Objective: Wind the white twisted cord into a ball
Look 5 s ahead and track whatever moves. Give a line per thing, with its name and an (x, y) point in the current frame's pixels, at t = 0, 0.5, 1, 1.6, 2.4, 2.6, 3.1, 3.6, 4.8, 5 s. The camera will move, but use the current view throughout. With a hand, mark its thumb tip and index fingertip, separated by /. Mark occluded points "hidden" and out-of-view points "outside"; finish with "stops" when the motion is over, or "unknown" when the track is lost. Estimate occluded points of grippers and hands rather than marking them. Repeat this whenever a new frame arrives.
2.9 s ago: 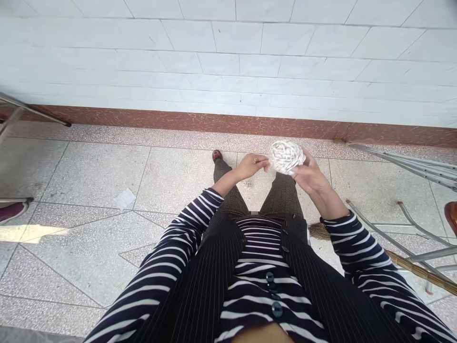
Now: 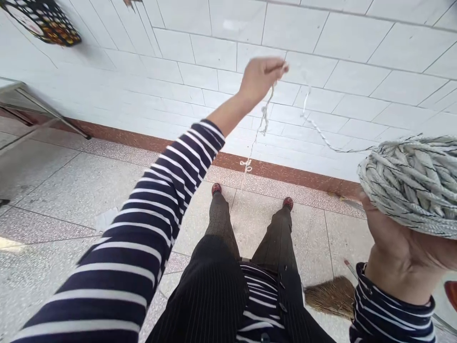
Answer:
ball of white twisted cord: (414, 186) (350, 198) (280, 210) (270, 221) (266, 242) (262, 250) (282, 239) (293, 220) (287, 245) (318, 235)
right hand: outside (359, 212)/(357, 171) (288, 220)/(286, 199) (274, 229)/(271, 209) (268, 252)/(261, 230) (268, 260)/(257, 237) (291, 255)/(282, 215) (302, 229)/(293, 204) (308, 256)/(288, 219) (337, 248)/(309, 209)

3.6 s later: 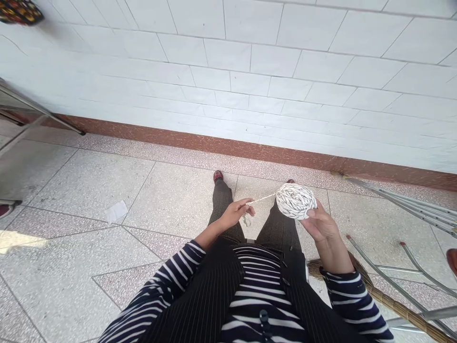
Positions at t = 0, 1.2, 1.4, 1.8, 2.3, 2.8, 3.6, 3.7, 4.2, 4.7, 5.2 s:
ball of white twisted cord: (296, 201) (290, 226) (322, 215) (351, 210) (375, 191) (410, 176) (283, 186) (273, 204) (285, 212) (268, 211) (265, 230)
left hand: (250, 205)/(256, 203) (263, 206)/(266, 207) (260, 212)/(260, 213) (254, 211)/(251, 215) (251, 211)/(249, 212) (241, 192)/(243, 190) (265, 224)/(262, 224) (265, 213)/(263, 215) (262, 207)/(260, 214) (257, 223)/(251, 225) (262, 208)/(257, 213)
right hand: (305, 210)/(295, 185) (312, 236)/(290, 201) (342, 226)/(313, 190) (376, 217)/(341, 173) (393, 209)/(393, 174) (429, 194)/(428, 152) (278, 197)/(284, 177) (273, 211)/(271, 192) (296, 219)/(286, 198) (268, 216)/(269, 202) (274, 241)/(266, 217)

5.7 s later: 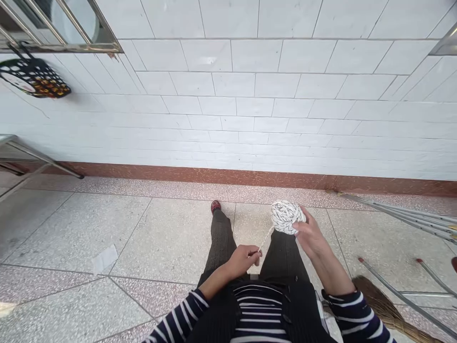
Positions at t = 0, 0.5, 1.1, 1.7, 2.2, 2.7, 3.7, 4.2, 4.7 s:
ball of white twisted cord: (287, 216) (271, 256) (280, 245) (274, 237) (276, 238) (280, 231) (304, 203) (301, 218) (306, 209)
left hand: (263, 253)/(260, 265) (262, 249)/(263, 252) (262, 234)/(263, 240) (261, 237)/(263, 234) (254, 228)/(253, 229) (244, 218)/(245, 217) (249, 215)/(253, 217) (246, 218)/(254, 221) (252, 219)/(258, 215)
right hand: (291, 222)/(293, 205) (275, 263)/(267, 244) (291, 259)/(280, 228) (286, 249)/(272, 219) (287, 249)/(275, 221) (290, 241)/(282, 219) (313, 210)/(298, 184) (313, 227)/(297, 198) unknown

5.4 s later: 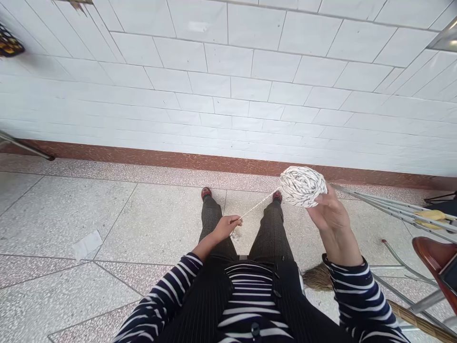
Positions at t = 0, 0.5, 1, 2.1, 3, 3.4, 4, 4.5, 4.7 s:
ball of white twisted cord: (302, 186) (335, 162) (291, 177) (274, 203) (286, 188) (297, 195) (260, 202) (275, 188) (281, 186)
left hand: (243, 221)/(241, 227) (236, 219)/(232, 226) (258, 196)/(261, 185) (256, 197)/(255, 203) (249, 201)/(253, 204) (238, 198)/(244, 198) (262, 206)/(264, 198) (254, 226)/(256, 231) (252, 227)/(252, 236)
right hand: (310, 194)/(308, 173) (345, 168)/(349, 145) (299, 182)/(291, 158) (282, 211)/(274, 191) (295, 195)/(292, 178) (309, 204)/(305, 183) (269, 210)/(265, 181) (271, 194)/(282, 180) (277, 187)/(287, 179)

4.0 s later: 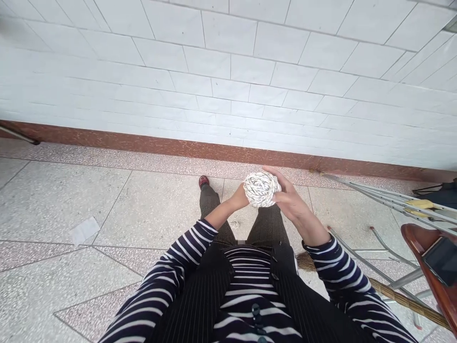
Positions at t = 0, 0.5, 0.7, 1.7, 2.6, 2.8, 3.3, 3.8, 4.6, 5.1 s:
ball of white twisted cord: (261, 189) (275, 176) (281, 173) (263, 211) (273, 167) (269, 179) (263, 208) (267, 213) (268, 216) (270, 221)
left hand: (261, 193)/(263, 186) (252, 213)/(254, 218) (251, 214)/(251, 222) (253, 191)/(248, 200) (264, 197)/(259, 206) (259, 196)/(257, 201) (254, 192)/(254, 196) (239, 186)/(242, 189) (254, 197)/(254, 201) (248, 197)/(245, 206)
right hand: (270, 196)/(266, 168) (271, 182)/(282, 168) (278, 174)/(287, 167) (271, 222)/(264, 197) (269, 177)/(284, 158) (266, 189)/(272, 172) (267, 208)/(256, 198) (277, 213)/(263, 203) (275, 215)/(262, 207) (279, 220)/(262, 211)

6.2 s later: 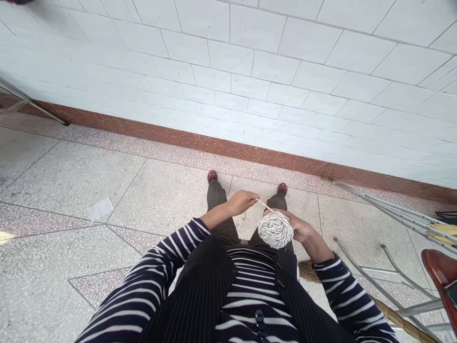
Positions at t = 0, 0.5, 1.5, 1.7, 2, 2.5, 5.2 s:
ball of white twisted cord: (275, 230) (304, 178) (394, 127) (323, 153) (284, 161) (301, 153) (345, 158)
left hand: (257, 201)/(257, 206) (254, 173)/(255, 178) (241, 179)/(243, 183) (251, 190)/(255, 186) (278, 178)/(279, 179) (254, 211)/(257, 214) (260, 162)/(264, 155)
right hand: (284, 230)/(269, 214) (314, 187)/(310, 165) (414, 145)/(418, 98) (337, 161)/(332, 128) (295, 165)/(290, 147) (294, 162)/(308, 146) (339, 177)/(358, 140)

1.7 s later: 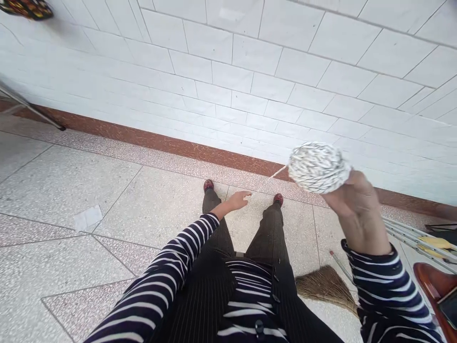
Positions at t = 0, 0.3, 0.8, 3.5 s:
ball of white twisted cord: (318, 168) (283, 173) (298, 165) (339, 173)
left hand: (249, 200)/(254, 196) (276, 188)/(277, 189) (252, 221)/(255, 224) (259, 173)/(263, 166)
right hand: (332, 175)/(327, 146) (293, 177)/(288, 161) (292, 174)/(305, 159) (334, 190)/(349, 157)

